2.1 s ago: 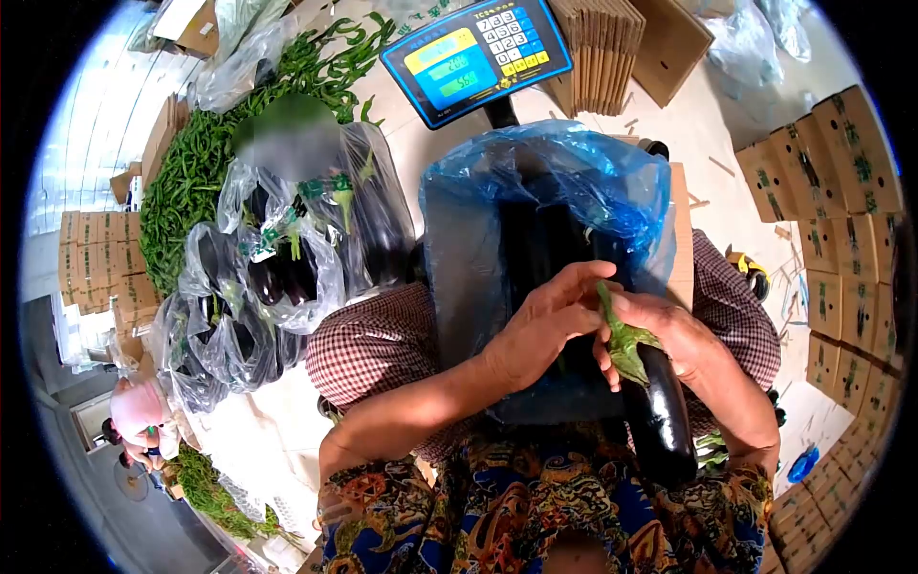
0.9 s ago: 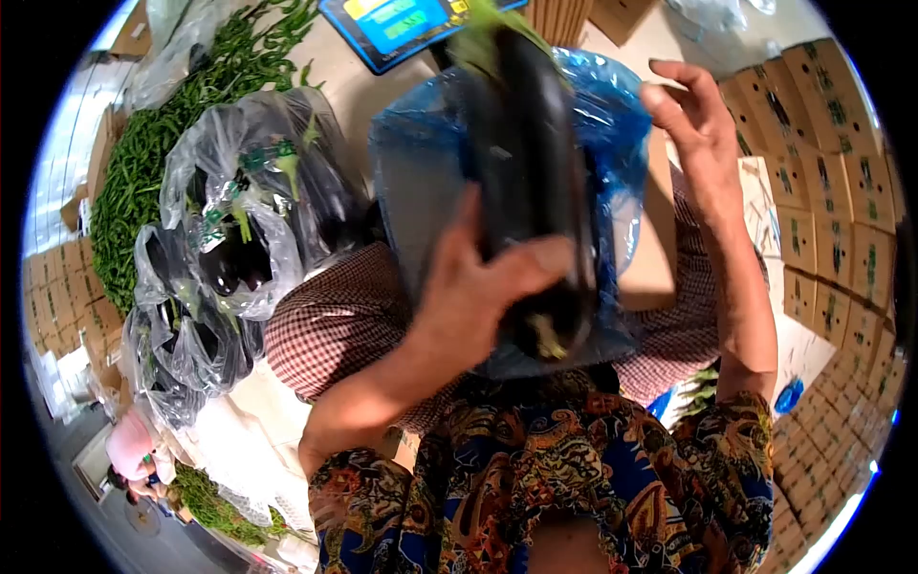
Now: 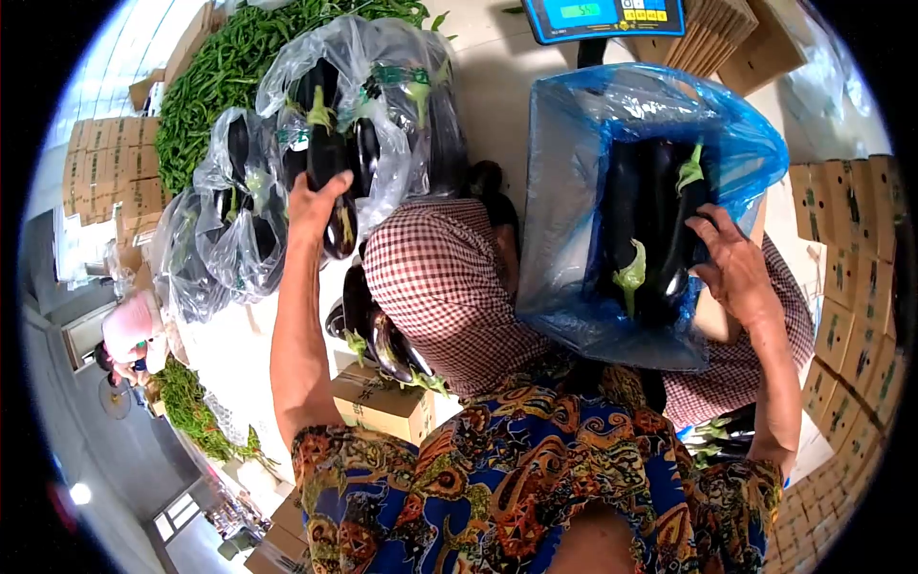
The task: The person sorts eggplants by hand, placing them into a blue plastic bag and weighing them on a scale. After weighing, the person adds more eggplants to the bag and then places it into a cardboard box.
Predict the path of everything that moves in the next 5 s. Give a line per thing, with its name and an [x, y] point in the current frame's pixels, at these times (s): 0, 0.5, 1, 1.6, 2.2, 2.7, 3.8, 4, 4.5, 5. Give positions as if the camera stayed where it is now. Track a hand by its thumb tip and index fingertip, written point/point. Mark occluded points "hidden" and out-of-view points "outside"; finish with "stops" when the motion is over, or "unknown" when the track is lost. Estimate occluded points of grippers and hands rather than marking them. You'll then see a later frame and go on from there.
glossy dark eggplant with green stem: [684, 234] [684, 234] [661, 234] [655, 224] [653, 219] [667, 210] hidden hidden hidden hidden
blue plastic bag: [643, 215] [646, 224] [646, 219] [646, 224] [633, 212] [628, 207] [664, 224] [664, 247] [645, 257] [666, 271]
left hand: [346, 174]/[325, 172] [606, 141]/[604, 114] [686, 186]/[644, 143] [678, 187]/[655, 155] [675, 186]/[653, 142] [576, 87]/[576, 61] [660, 278]/[665, 272] [636, 300]/[654, 261] [574, 306]/[580, 300] [695, 267]/[689, 263]
right hand: [698, 258]/[697, 222] [753, 271]/[756, 265] [752, 262]/[758, 259] [733, 263]/[737, 265] [679, 271]/[680, 273] [705, 120]/[703, 109] [628, 289]/[624, 273] [672, 339]/[670, 313] [661, 323]/[646, 308] [635, 349]/[635, 326]

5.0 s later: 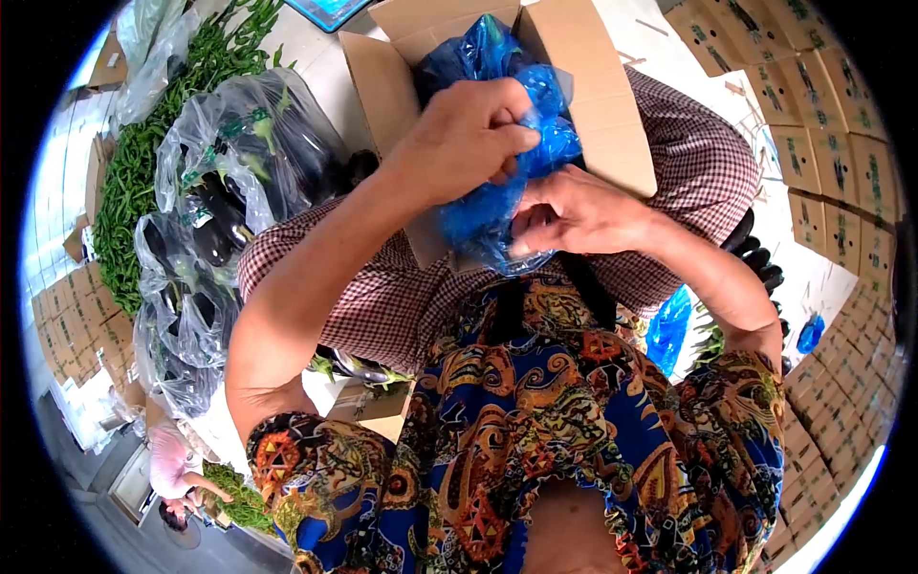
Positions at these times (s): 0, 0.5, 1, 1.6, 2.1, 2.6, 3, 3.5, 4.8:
blue plastic bag: [505, 155] [512, 133] [513, 122] [507, 129] [517, 87] [517, 87] [517, 87] [517, 87] [511, 101]
brown cardboard box with flaps: [495, 132] [495, 132] [495, 132] [496, 118] [495, 116] [510, 84] [511, 94] [492, 93] [502, 104]
left hand: [529, 132]/[524, 133] [575, 57]/[567, 48] [532, 138]/[547, 114] [511, 21]/[513, 7] outside [494, 7]/outside [512, 141]/[512, 50] [511, 146]/[522, 62] [470, 130]/[490, 122]
right hand: [517, 251]/[515, 229] [538, 198]/[535, 171] [583, 122]/[575, 102] [490, 124]/[539, 67] [537, 190]/[545, 107] [554, 195]/[541, 170] [534, 154]/[563, 120] [557, 106]/[570, 62] [586, 154]/[541, 112]

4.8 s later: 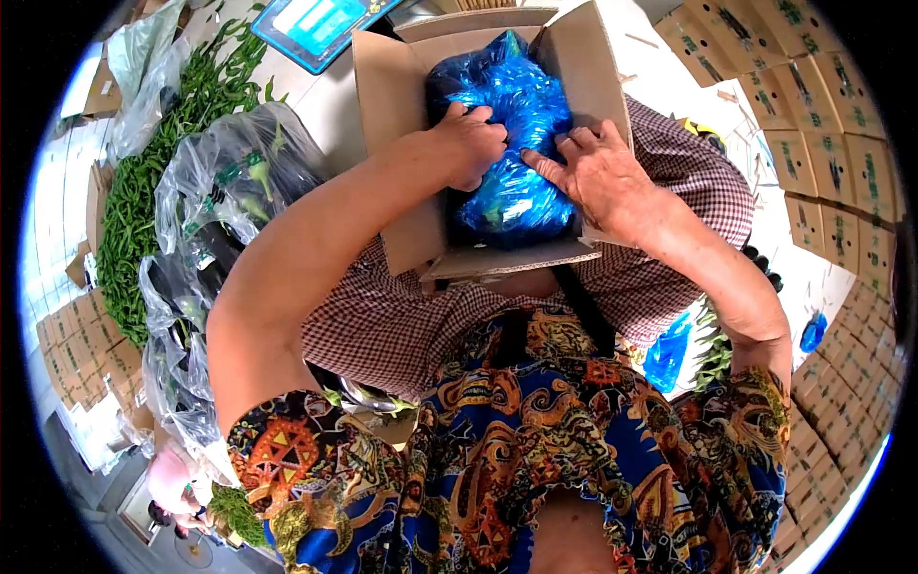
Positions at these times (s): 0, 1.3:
left hand: [465, 173]/[485, 162] [473, 102]/[493, 84]
right hand: [581, 195]/[535, 154] [543, 176]/[519, 120]

